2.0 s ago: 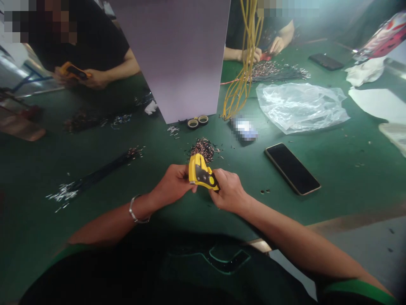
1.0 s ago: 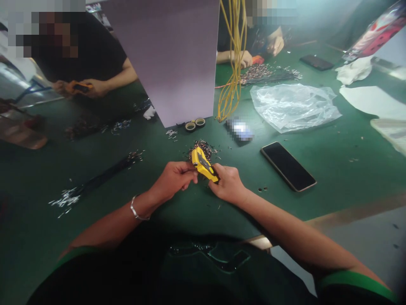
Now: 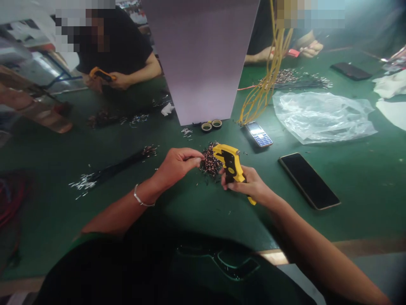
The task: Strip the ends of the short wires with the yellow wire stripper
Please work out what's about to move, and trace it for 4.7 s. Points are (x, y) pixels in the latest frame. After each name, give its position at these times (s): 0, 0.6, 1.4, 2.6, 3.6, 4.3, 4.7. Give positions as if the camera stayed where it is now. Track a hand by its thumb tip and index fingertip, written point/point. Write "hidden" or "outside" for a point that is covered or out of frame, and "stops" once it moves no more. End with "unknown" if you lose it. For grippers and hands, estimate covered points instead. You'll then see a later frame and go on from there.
yellow wire stripper: (233, 167) (228, 174) (227, 178) (220, 174) (228, 171) stops
left hand: (201, 160)/(205, 160) (203, 164)/(205, 166) (201, 168)/(202, 169) (198, 162)/(201, 161) (202, 159)/(204, 158) (206, 163)/(207, 159) (207, 164)/(208, 160)
right hand: (227, 187)/(222, 175) (227, 198)/(217, 186) (222, 202)/(220, 195) (219, 198)/(220, 190) (224, 199)/(217, 187) stops

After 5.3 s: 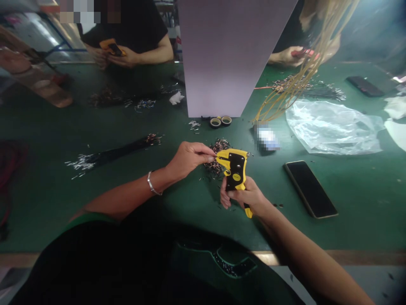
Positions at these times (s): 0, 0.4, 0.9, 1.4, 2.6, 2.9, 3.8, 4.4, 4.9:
yellow wire stripper: (237, 171) (234, 172) (231, 170) (228, 169) (238, 166) (238, 167) (237, 167) (234, 167) (227, 165)
small bunch of short black wires: (214, 156) (213, 154) (210, 153) (208, 152) (208, 150) (210, 153) (212, 154) (210, 150) (207, 148)
left hand: (214, 159)/(216, 157) (213, 157)/(215, 156) (208, 154)/(210, 154) (208, 153)/(209, 153) (208, 153)/(208, 151) (210, 155)/(209, 153) (212, 157)/(212, 154) (209, 153)/(209, 152) (207, 149)/(207, 148)
right hand: (226, 195)/(226, 190) (223, 194)/(226, 189) (222, 193)/(225, 186) (224, 194)/(225, 185) (232, 194)/(222, 173) (233, 193)/(221, 170) (230, 192)/(221, 173) (224, 188)/(224, 180) (221, 187)/(224, 181)

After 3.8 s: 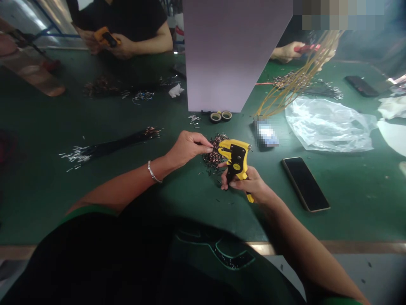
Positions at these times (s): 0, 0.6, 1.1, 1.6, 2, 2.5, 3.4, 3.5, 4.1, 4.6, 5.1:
yellow wire stripper: (237, 161) (234, 161) (226, 159) (240, 157) (245, 156) (260, 149) (244, 154) (245, 154) (235, 156) (222, 164) (223, 163)
small bunch of short black wires: (212, 148) (210, 144) (207, 142) (207, 140) (210, 145) (215, 159) (214, 154) (215, 157) (217, 160) (210, 160) (212, 160)
left hand: (212, 151)/(212, 148) (210, 147)/(210, 146) (208, 143)/(208, 142) (206, 142)/(207, 142) (209, 146)/(209, 148) (213, 162)/(213, 164) (213, 155)/(213, 157) (214, 157)/(213, 160) (217, 161)/(216, 165) (227, 168)/(224, 168) (224, 168)/(226, 167)
right hand: (230, 185)/(221, 167) (224, 181)/(223, 174) (220, 181)/(223, 175) (229, 180)/(230, 172) (233, 180)/(230, 167) (244, 172)/(239, 155) (232, 176)/(229, 161) (231, 176)/(229, 161) (226, 181)/(224, 164) (226, 183)/(226, 158) (227, 182)/(227, 162)

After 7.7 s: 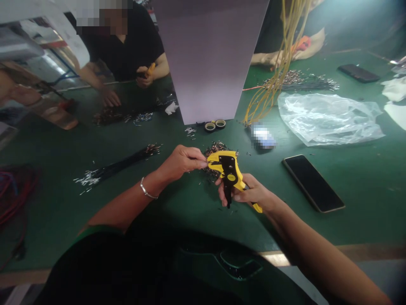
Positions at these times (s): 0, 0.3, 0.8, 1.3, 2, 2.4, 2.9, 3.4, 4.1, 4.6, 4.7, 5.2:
yellow wire stripper: (230, 172) (230, 174) (228, 175) (225, 175) (222, 172) (224, 173) (224, 173) (230, 172) (228, 175) (225, 167) (225, 166) (236, 165)
small bunch of short black wires: (207, 162) (207, 163) (205, 163) (205, 158) (205, 156) (206, 156) (208, 156) (210, 154) (210, 154) (208, 154) (208, 153) (202, 151)
left hand: (208, 165)/(206, 168) (207, 167)/(206, 169) (206, 167)/(207, 167) (204, 162)/(206, 160) (205, 158)/(206, 157) (207, 158)/(208, 157) (208, 157)/(209, 156) (211, 159)/(212, 158) (210, 158)/(212, 158) (209, 155)/(209, 155) (208, 155)/(209, 155) (203, 152)/(204, 152)
right hand: (235, 201)/(219, 185) (233, 202)/(219, 186) (227, 201)/(224, 192) (220, 197)/(222, 191) (219, 194)/(221, 186) (220, 195)/(222, 187) (219, 195)/(222, 187) (220, 194)/(225, 187) (219, 194)/(224, 187) (221, 188)/(224, 180) (221, 188)/(224, 180) (226, 187)/(228, 176)

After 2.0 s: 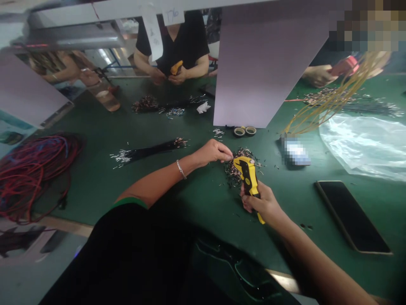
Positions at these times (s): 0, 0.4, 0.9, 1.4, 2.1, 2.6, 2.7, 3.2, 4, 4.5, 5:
yellow wire stripper: (248, 177) (250, 178) (250, 179) (257, 179) (255, 181) (252, 172) (253, 171) (266, 173) (280, 156) (275, 157) (267, 162)
small bunch of short black wires: (232, 158) (234, 158) (236, 158) (239, 157) (239, 157) (236, 157) (236, 155) (231, 152) (236, 162) (232, 154) (231, 149)
left hand: (232, 159)/(233, 159) (234, 160)/(235, 159) (237, 159)/(237, 158) (239, 161)/(240, 161) (239, 160)/(240, 161) (236, 157)/(236, 158) (236, 157)/(236, 158) (232, 153)/(232, 153) (233, 161)/(235, 167) (229, 154)/(231, 159) (228, 150)/(231, 153)
right hand: (241, 198)/(244, 191) (242, 199)/(245, 191) (242, 199)/(245, 191) (243, 197)/(248, 192) (242, 197)/(247, 192) (244, 192)/(248, 185) (244, 192)/(248, 186) (251, 192)/(254, 182) (256, 179)/(255, 166) (259, 180)/(257, 166) (252, 181)/(254, 165)

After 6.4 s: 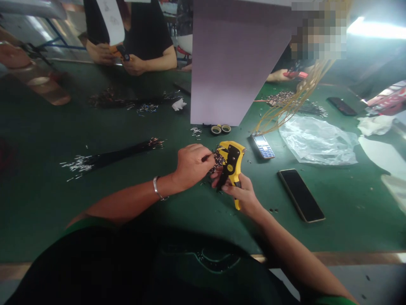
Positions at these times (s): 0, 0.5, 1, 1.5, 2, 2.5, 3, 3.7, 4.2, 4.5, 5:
yellow wire stripper: (232, 164) (231, 163) (230, 165) (222, 171) (222, 171) (224, 172) (225, 166) (239, 164) (235, 171) stops
small bunch of short black wires: (209, 158) (213, 165) (214, 171) (208, 170) (208, 170) (212, 169) (216, 166) (211, 149) (211, 154) stops
left hand: (207, 155)/(209, 163) (212, 163)/(214, 172) (215, 168)/(217, 178) (218, 173)/(222, 179) (220, 175)/(224, 177) (224, 177)/(223, 177) (219, 168)/(220, 171) (209, 151)/(210, 152) (210, 155)/(211, 155) (211, 157)/(212, 157) (211, 158)/(211, 158)
right hand: (223, 188)/(220, 173) (223, 187)/(224, 179) (224, 184)/(224, 174) (228, 186)/(231, 164) (228, 186)/(228, 171) (227, 186)/(226, 179) (228, 183)/(228, 178) (233, 189)/(227, 175) (234, 200)/(222, 184) stops

